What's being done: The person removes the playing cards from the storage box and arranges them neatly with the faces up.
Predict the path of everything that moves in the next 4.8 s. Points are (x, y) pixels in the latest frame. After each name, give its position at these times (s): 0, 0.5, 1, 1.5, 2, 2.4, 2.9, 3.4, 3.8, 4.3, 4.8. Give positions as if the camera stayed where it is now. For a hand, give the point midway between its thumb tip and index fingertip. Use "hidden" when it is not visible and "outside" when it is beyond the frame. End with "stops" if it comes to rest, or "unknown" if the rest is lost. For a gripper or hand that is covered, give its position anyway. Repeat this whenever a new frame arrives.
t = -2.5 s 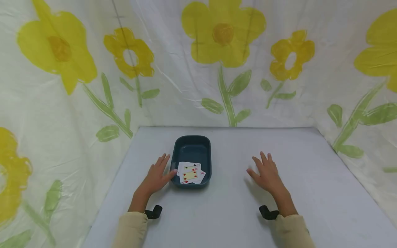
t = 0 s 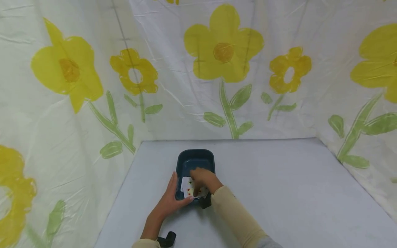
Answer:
red six playing card: (194, 190) (190, 189) (195, 191) (199, 178) (218, 164) (226, 164) (226, 168) stops
right hand: (191, 188) (192, 187) (193, 186) (195, 172) (215, 159) (225, 160) (227, 162) (227, 164) (228, 164) (226, 159) (211, 152)

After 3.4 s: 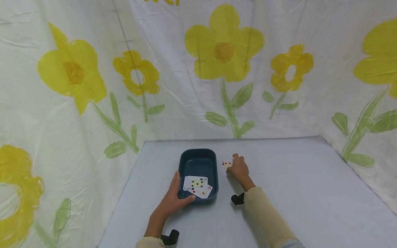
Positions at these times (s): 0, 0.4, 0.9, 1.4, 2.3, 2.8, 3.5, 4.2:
black seven playing card: (198, 184) (198, 184) (198, 184) (198, 184) (198, 184) (190, 183) (190, 182) (191, 177)
right hand: (229, 163) (230, 164) (228, 159) (212, 151) (191, 171) (191, 181) (192, 180) (193, 170)

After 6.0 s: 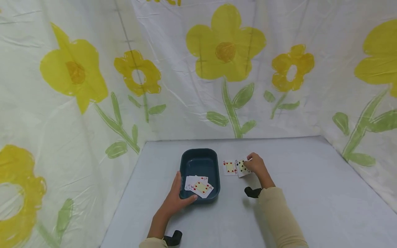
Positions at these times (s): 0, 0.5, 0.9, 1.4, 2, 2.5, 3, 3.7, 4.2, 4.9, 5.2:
right hand: (244, 162) (247, 166) (249, 166) (251, 167) (251, 166) (252, 166) (246, 163) (219, 153) (206, 155) (194, 167) (193, 174)

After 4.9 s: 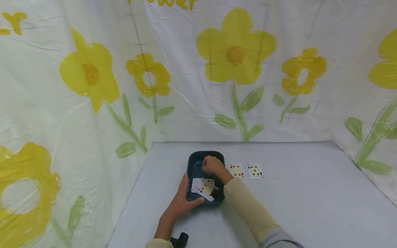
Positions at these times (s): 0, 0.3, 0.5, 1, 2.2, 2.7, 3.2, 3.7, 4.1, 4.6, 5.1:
red six playing card: (207, 189) (207, 189) (207, 189) (208, 189) (210, 179) (214, 170) (233, 165) (258, 165) (272, 169) (277, 170) (276, 170)
right hand: (201, 169) (200, 176) (200, 182) (202, 185) (204, 171) (209, 164) (229, 158) (255, 158) (272, 163) (280, 165) (279, 165)

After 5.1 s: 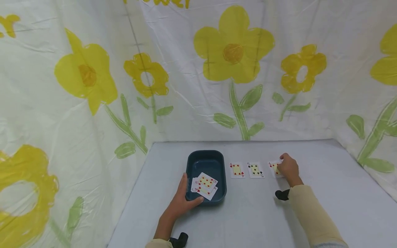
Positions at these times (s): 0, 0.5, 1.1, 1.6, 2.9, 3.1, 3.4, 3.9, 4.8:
right hand: (279, 164) (277, 164) (275, 164) (276, 165) (258, 152) (249, 151) (237, 151) (218, 153) (203, 170)

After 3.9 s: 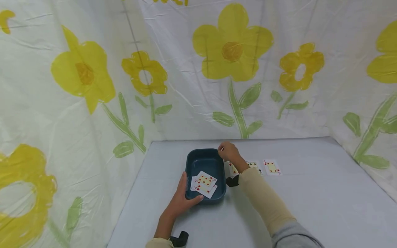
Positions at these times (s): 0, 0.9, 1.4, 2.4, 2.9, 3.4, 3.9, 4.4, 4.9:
red diamonds playing card: (206, 180) (206, 180) (207, 180) (207, 180) (207, 174) (208, 166) (219, 156) (250, 153) (269, 157)
right hand: (218, 152) (203, 169) (200, 173) (200, 180) (201, 172) (203, 162) (216, 153) (247, 152) (270, 157)

